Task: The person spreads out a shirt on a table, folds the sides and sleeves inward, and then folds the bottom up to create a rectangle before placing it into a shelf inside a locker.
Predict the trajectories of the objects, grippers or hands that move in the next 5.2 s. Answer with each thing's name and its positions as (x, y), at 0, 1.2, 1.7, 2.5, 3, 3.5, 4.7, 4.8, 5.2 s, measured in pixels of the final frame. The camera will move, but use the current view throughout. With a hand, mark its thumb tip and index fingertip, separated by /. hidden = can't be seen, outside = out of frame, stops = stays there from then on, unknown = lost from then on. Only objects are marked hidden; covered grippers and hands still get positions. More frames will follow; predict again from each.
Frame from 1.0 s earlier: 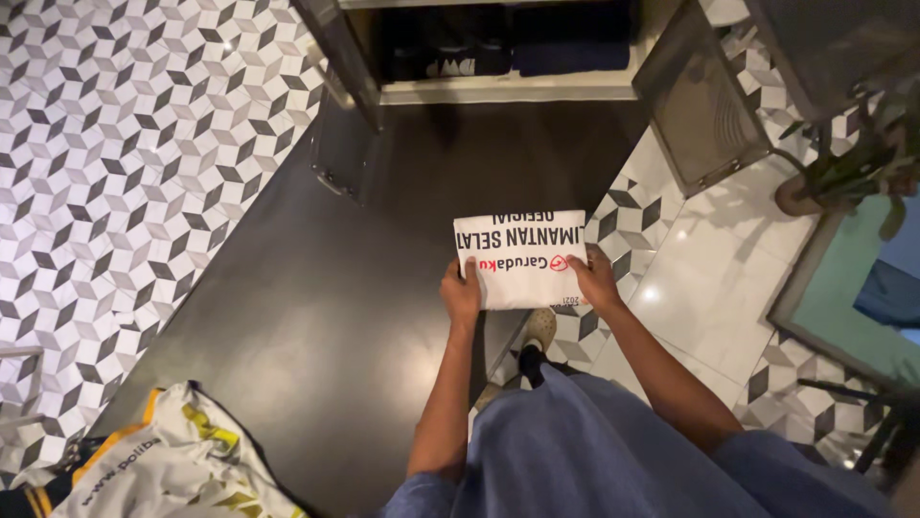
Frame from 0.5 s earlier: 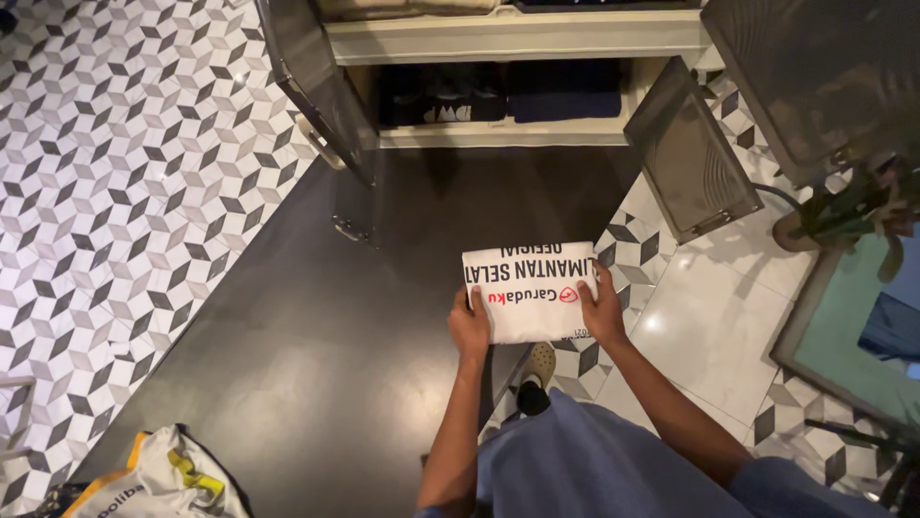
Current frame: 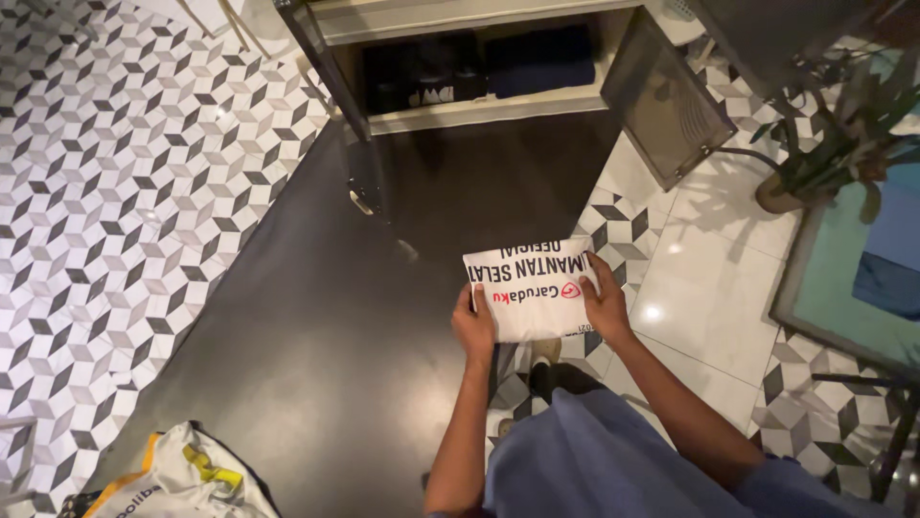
folded white Garudaku printed shirt: (532, 289) (530, 13) outside outside stops
left hand: (479, 285)/(476, 281) (480, 29)/(468, 18) (454, 13)/outside outside (497, 4)/outside (491, 6)/outside (503, 2)/outside (499, 13)/outside (504, 131)/(484, 108)
right hand: (583, 277)/(590, 254) outside outside outside outside outside outside outside (512, 108)/(515, 73)

